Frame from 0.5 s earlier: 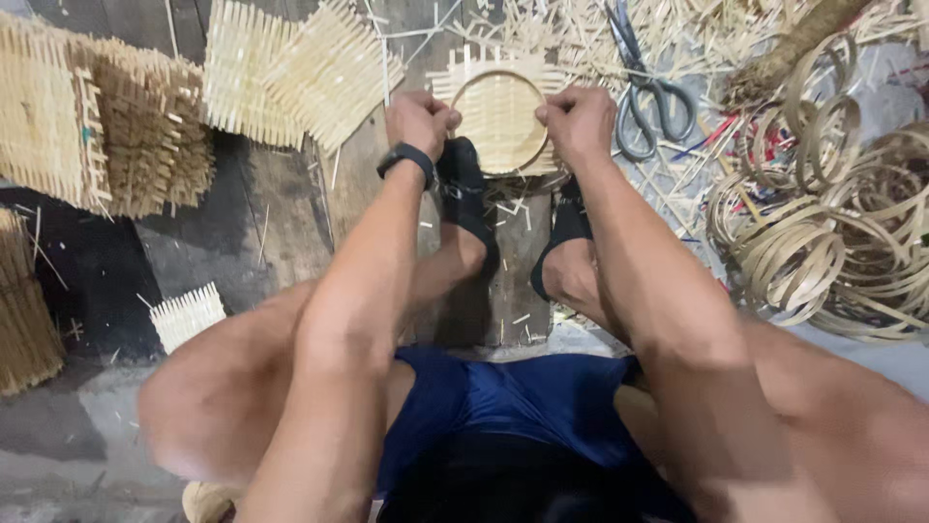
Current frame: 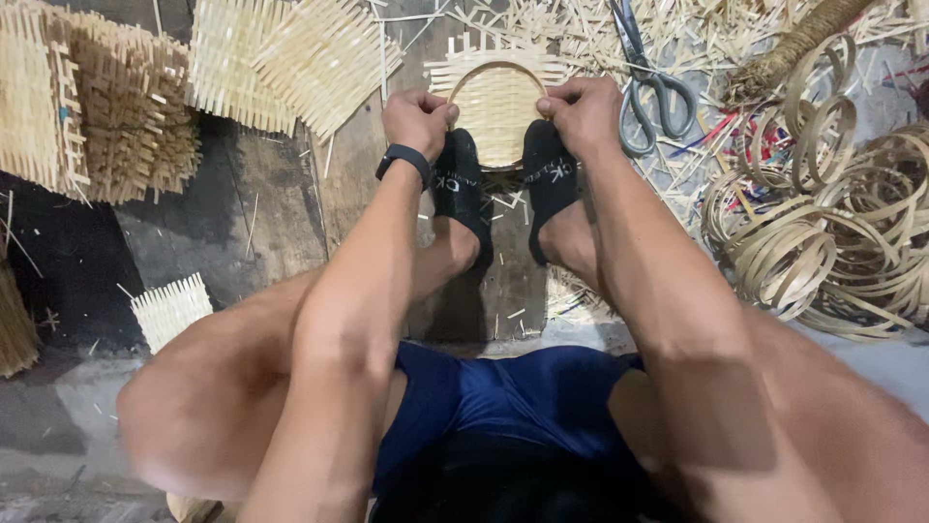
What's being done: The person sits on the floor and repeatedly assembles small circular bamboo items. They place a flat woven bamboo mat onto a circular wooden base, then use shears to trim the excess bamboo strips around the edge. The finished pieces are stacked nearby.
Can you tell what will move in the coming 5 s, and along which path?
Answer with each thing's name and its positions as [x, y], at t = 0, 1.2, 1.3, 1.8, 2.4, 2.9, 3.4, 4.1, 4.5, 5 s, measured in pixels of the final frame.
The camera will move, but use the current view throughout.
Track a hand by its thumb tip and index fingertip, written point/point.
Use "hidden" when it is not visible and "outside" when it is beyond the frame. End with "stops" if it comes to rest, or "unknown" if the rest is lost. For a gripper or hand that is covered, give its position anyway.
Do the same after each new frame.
bamboo ring: [498, 113] [506, 124] [506, 123] [506, 129] [507, 131] [508, 132] [489, 100] [509, 101] [511, 100] [513, 114]
woven bamboo mat: [498, 108] [510, 119] [510, 118] [506, 124] [532, 76] [512, 132] [493, 100] [512, 102] [514, 101] [517, 114]
large metal shears: [643, 78] [643, 78] [643, 78] [643, 78] [643, 78] [638, 87] [640, 104] [601, 112] [604, 103] [589, 99]
small speckled block: hidden hidden hidden hidden [493, 50] [509, 129] [483, 101] [502, 105] [505, 106] [518, 111]
left hand: [454, 106]/[447, 106] [509, 68]/[509, 58] [506, 66]/[506, 64] [507, 59]/[502, 62] [495, 109]/[505, 102] [523, 153]/[500, 80] [506, 111]/[452, 66] [534, 116]/[467, 90] [529, 122]/[479, 82] [516, 142]/[508, 84]
right hand: [542, 102]/[548, 93] [488, 158]/[482, 183] [486, 161]/[488, 190] [533, 87]/[544, 118] [759, 82]/[771, 77] [639, 145]/[661, 110] [630, 163]/[644, 138] [611, 137]/[642, 128] [616, 124]/[644, 112] [605, 131]/[636, 107]

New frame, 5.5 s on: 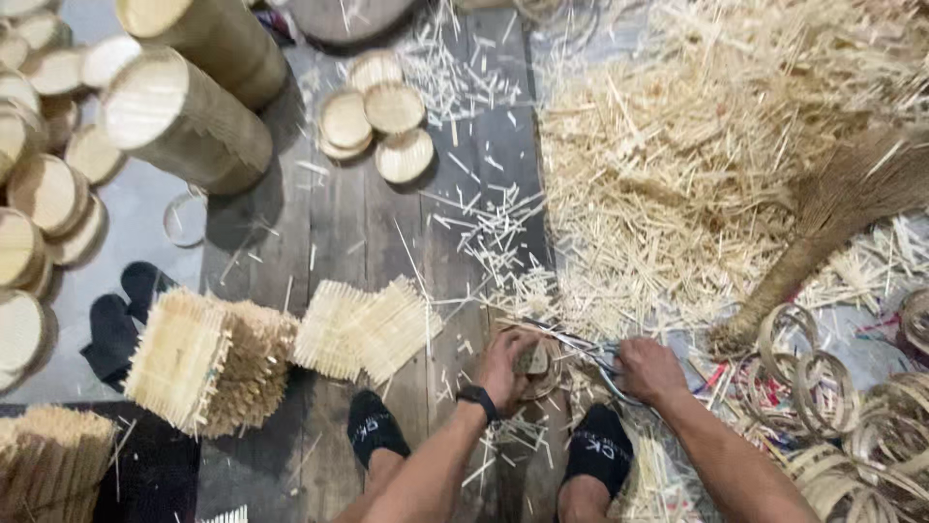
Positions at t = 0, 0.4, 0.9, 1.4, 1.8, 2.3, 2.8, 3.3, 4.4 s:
bamboo ring: [525, 363] [527, 371] [521, 359] [523, 359] [528, 366] [528, 366] [529, 367] [526, 367] [538, 382]
woven bamboo mat: [530, 365] [530, 372] [525, 360] [526, 361] [531, 367] [532, 368] [532, 368] [529, 368] [538, 385]
large metal shears: [592, 353] [588, 354] [594, 357] [591, 352] [588, 352] [602, 354] [587, 354] [584, 356] [645, 335]
small speckled block: [533, 359] [536, 366] [527, 365] [525, 363] [533, 367] [536, 370] [539, 372] [535, 379] [536, 396]
left hand: [526, 373]/[537, 334] [548, 386]/[539, 341] [529, 390]/[527, 333] [541, 388]/[510, 342] [537, 396]/[520, 342] [527, 399]/[527, 348] [534, 404]/[536, 348] [517, 394]/[542, 357] [530, 345]/[526, 343]
right hand: [613, 367]/[625, 351] [613, 371]/[624, 352] [614, 372]/[628, 358] [614, 371]/[629, 356] [617, 367]/[629, 353] [623, 375]/[643, 354] [614, 371]/[630, 353] [613, 374]/[629, 357] [579, 375]/[586, 361]

